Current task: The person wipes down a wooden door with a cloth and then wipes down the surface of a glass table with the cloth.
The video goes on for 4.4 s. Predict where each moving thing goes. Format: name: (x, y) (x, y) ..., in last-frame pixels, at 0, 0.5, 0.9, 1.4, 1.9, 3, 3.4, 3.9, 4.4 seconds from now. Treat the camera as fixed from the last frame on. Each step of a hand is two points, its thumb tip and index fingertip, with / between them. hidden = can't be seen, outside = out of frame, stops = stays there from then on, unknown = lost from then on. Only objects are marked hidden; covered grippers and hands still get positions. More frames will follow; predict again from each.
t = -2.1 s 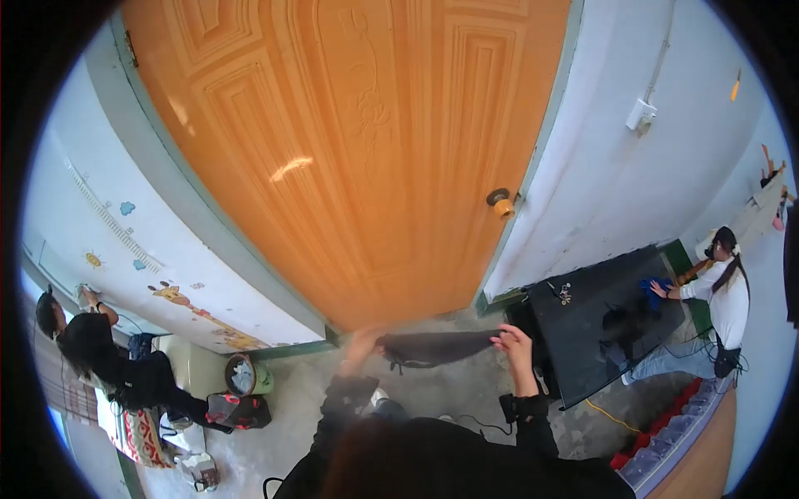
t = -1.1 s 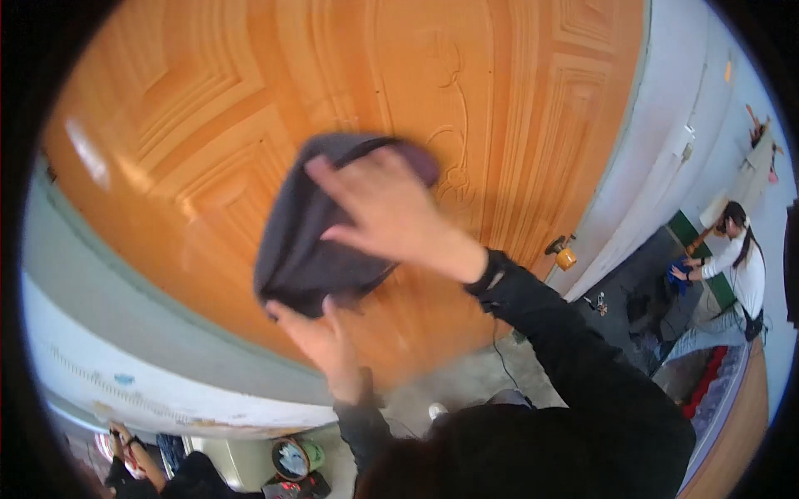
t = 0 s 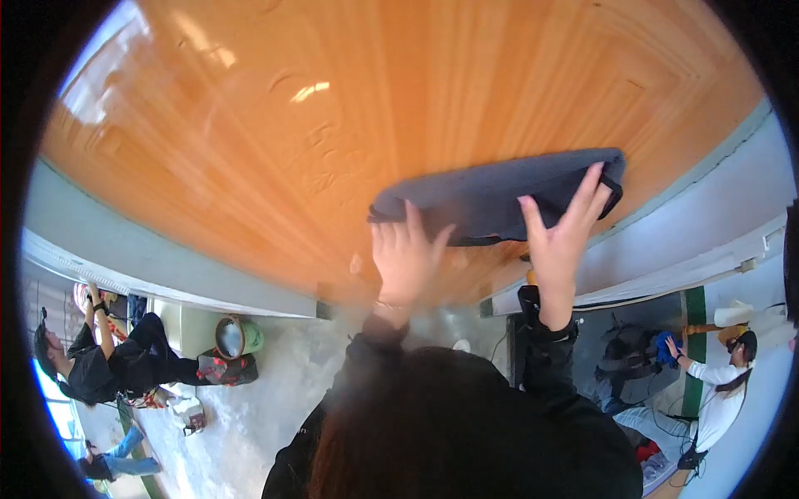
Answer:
dark gray and purple cloth: (493, 200) (203, 211) (347, 181) (428, 193) (223, 242) (308, 276) (334, 279) (480, 288) (340, 289)
left hand: (450, 225)/(406, 197) (249, 254)/(220, 244) (325, 219)/(257, 200) (393, 218)/(402, 186) (213, 232)/(177, 220) (312, 287)/(326, 274) (326, 305)/(337, 284) (456, 297)/(476, 286) (310, 309)/(320, 288)
right hand: (520, 198)/(593, 161) (192, 250)/(177, 223) (364, 207)/(416, 141) (458, 215)/(516, 222) (270, 274)/(274, 244) (325, 280)/(323, 275) (358, 289)/(365, 285) (502, 284)/(513, 280) (367, 287)/(369, 285)

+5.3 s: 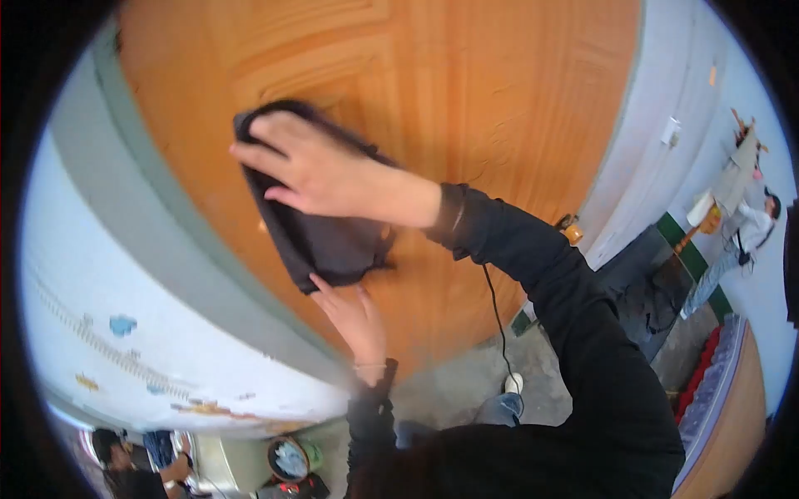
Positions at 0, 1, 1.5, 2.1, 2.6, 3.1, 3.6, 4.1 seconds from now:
dark gray and purple cloth: (322, 231) (546, 121) (377, 129) (568, 53) (565, 148) (299, 221) (457, 212) (575, 130)
left hand: (358, 285)/(313, 275) (525, 198)/(496, 178) (329, 188)/(271, 186) (555, 68)/(539, 31) (523, 185)/(503, 172) (368, 285)/(330, 277) (435, 274)/(401, 264) (567, 142)/(551, 130)
right hand: (270, 199)/(236, 156) (555, 82)/(567, 45) (395, 84)/(384, 22) (593, 23)/(610, 0) (576, 126)/(590, 95) (296, 176)/(260, 139) (486, 203)/(481, 154) (589, 131)/(613, 105)

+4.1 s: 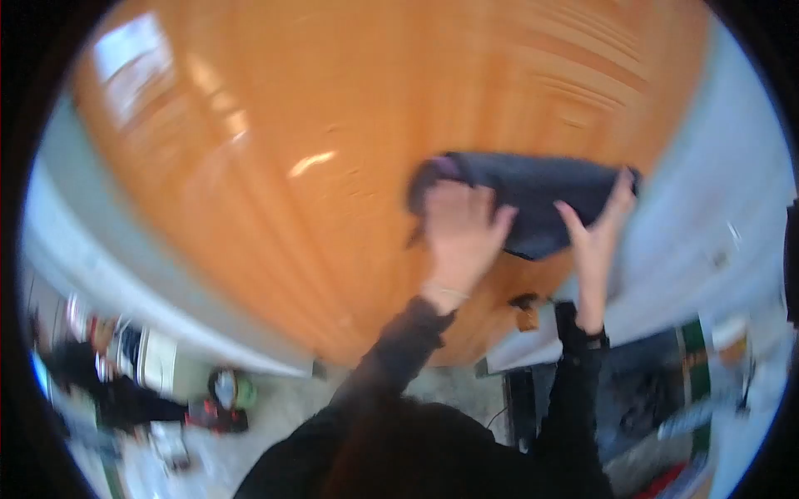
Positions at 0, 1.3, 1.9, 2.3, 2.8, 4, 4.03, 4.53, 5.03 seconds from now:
dark gray and purple cloth: (527, 197) (184, 243) (561, 196) (419, 156) (164, 231) (505, 294) (501, 297) (293, 316) (376, 319)
left hand: (502, 212)/(476, 188) (253, 275)/(223, 263) (517, 244)/(507, 212) (389, 230)/(348, 197) (215, 266)/(186, 261) (480, 297)/(470, 294) (478, 299)/(468, 294) (295, 315)/(259, 294) (389, 311)/(370, 288)
right hand: (559, 204)/(622, 174) (173, 244)/(152, 212) (584, 170)/(632, 119) (446, 119)/(464, 36) (159, 223)/(135, 193) (518, 297)/(561, 278) (513, 302)/(555, 283) (288, 348)/(326, 328) (373, 353)/(397, 338)

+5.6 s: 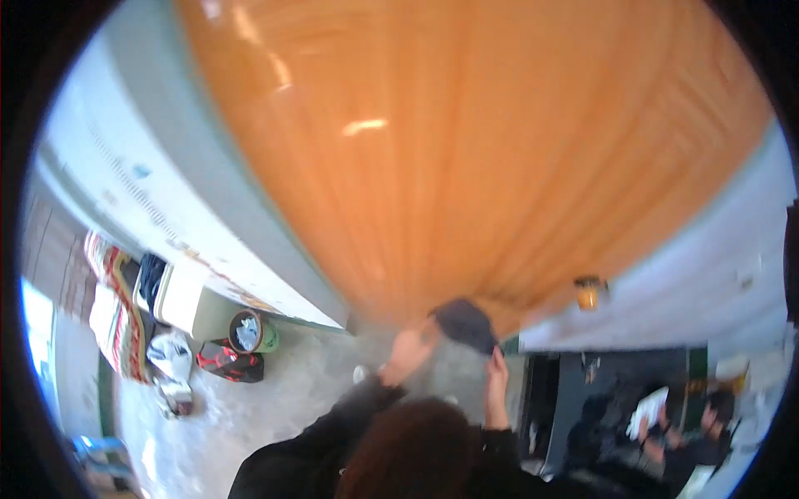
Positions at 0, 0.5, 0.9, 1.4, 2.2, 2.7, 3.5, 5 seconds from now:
dark gray and purple cloth: (464, 324) (515, 295) (232, 97) (578, 80) (611, 132) (315, 168) (639, 217) (641, 185)
left hand: (439, 336)/(435, 319) (389, 360)/(391, 355) (264, 201)/(260, 169) (530, 186)/(539, 130) (554, 201)/(538, 150) (337, 213)/(309, 192) (609, 265)/(609, 214) (612, 192)/(595, 147)
right hand: (492, 364)/(500, 346) (538, 268)/(528, 214) (219, 46)/(200, 6) (618, 29)/outside (648, 96)/(684, 57) (323, 145)/(298, 107) (665, 217)/(706, 213) (662, 184)/(701, 188)

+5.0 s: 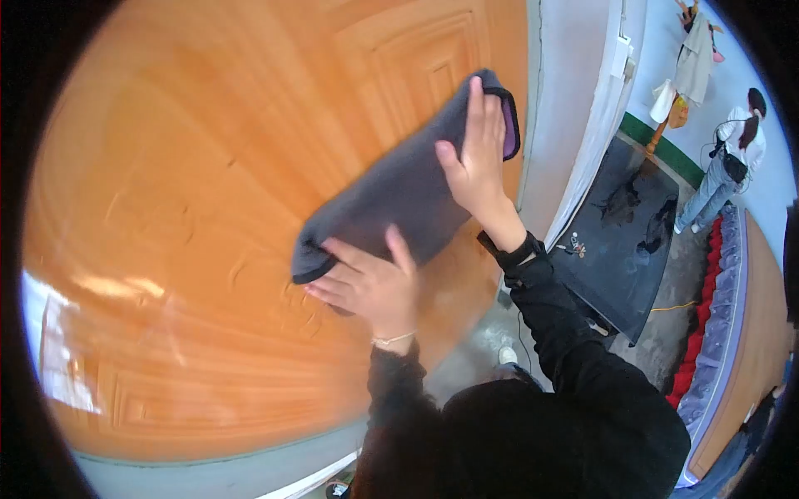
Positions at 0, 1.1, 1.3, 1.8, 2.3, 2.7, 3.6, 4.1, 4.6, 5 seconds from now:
dark gray and purple cloth: (402, 193) (343, 382) (422, 302) (461, 272) (292, 391) (201, 408) (122, 373) (150, 461) hidden hidden
left hand: (389, 230)/(313, 243) (310, 386)/(286, 385) (419, 306)/(407, 286) (463, 286)/(461, 265) (296, 439)/(268, 433) (266, 436)/(232, 445) (255, 408)/(203, 408) (234, 465)/(203, 462) unknown
right hand: (425, 148)/(473, 84) (375, 385)/(381, 349) (437, 315)/(458, 295) (465, 281)/(476, 275) (285, 414)/(274, 375) (187, 442)/(142, 429) unknown

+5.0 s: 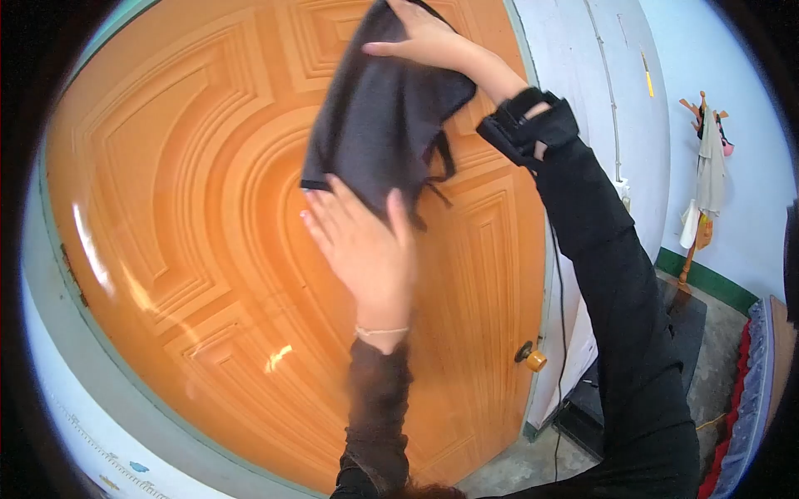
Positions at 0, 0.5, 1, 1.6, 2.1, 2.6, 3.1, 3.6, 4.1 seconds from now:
dark gray and purple cloth: (381, 119) (439, 248) (365, 458) outside outside (701, 486) (734, 427) (727, 398) (704, 387)
left hand: (391, 194)/(327, 181) (420, 334)/(386, 306) (344, 491)/(338, 481) outside outside (685, 450)/(685, 443) (721, 412)/(722, 407) (704, 415)/(701, 414) (680, 406)/(677, 404)
right hand: (367, 50)/outside (439, 184)/(465, 122) (372, 444)/(396, 412) outside unknown

